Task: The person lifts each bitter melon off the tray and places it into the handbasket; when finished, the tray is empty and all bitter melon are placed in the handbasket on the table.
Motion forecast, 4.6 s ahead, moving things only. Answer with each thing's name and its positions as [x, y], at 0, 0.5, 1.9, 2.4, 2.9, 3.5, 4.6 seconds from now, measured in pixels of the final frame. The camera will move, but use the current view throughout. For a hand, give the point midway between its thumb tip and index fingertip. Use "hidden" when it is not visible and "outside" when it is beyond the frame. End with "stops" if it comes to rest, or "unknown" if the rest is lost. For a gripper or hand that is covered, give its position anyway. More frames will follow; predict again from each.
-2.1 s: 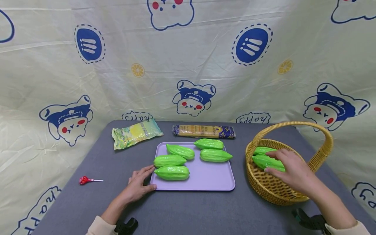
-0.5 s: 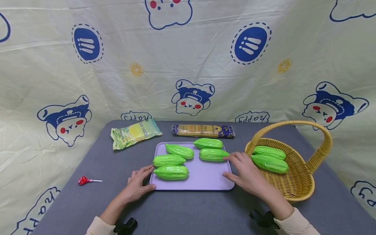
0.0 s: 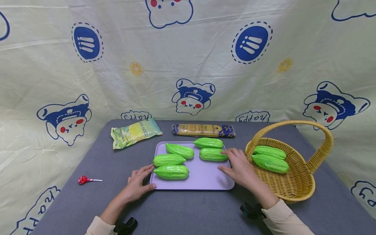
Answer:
green bitter melon: [213, 155] [213, 155] [211, 154] [210, 154] [210, 155] [209, 155] [223, 161]
right hand: [226, 159] [223, 155] [220, 154] [219, 153] [220, 154] [218, 155] [234, 160]

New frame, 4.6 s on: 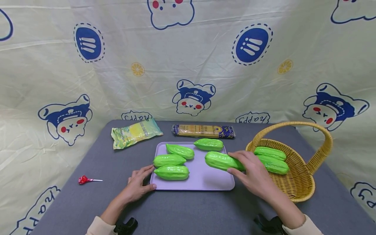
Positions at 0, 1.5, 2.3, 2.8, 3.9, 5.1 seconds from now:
green bitter melon: [224, 161] [274, 171] [272, 168] [270, 171] stops
right hand: [234, 161] [283, 169] [280, 166] [277, 168] [276, 172] [276, 168]

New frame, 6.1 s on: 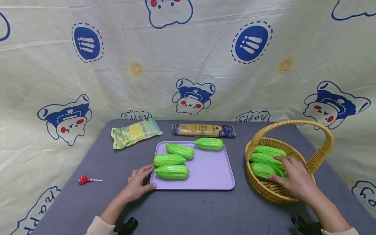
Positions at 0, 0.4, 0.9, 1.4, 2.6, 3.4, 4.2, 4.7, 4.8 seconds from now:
right hand: [275, 165] [268, 165] [253, 168] [235, 175] [203, 176] [190, 172] [186, 171] stops

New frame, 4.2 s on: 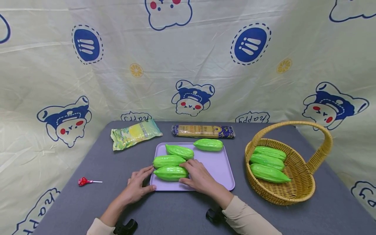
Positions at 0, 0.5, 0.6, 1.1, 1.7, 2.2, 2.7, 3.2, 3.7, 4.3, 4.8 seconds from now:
green bitter melon: [171, 173] [171, 173] [171, 173] [172, 174] [180, 172] [195, 170] [214, 168] [234, 170] [256, 173] [274, 177] [277, 181]
right hand: [186, 172] [185, 171] [185, 171] [186, 171] [193, 170] [209, 169] [228, 168] [248, 169] [269, 174] [286, 176] [289, 181]

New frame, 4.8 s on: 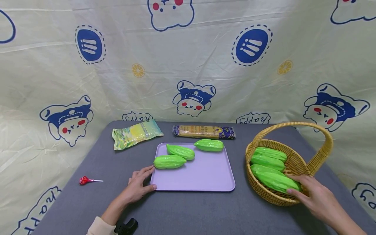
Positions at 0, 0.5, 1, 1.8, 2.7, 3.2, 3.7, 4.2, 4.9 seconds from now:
right hand: [290, 182] [288, 183] [286, 184] [285, 187] [284, 186] [283, 186] [285, 184] [280, 179] [257, 172]

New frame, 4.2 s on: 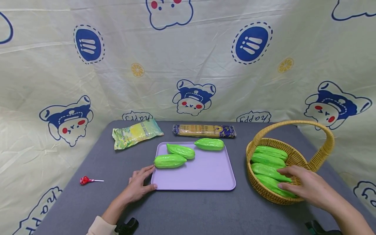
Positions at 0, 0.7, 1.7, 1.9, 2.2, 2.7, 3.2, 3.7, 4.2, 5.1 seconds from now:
right hand: [281, 177] [258, 171] [224, 163] [218, 160] [211, 157] [204, 155] [200, 152] [198, 151] stops

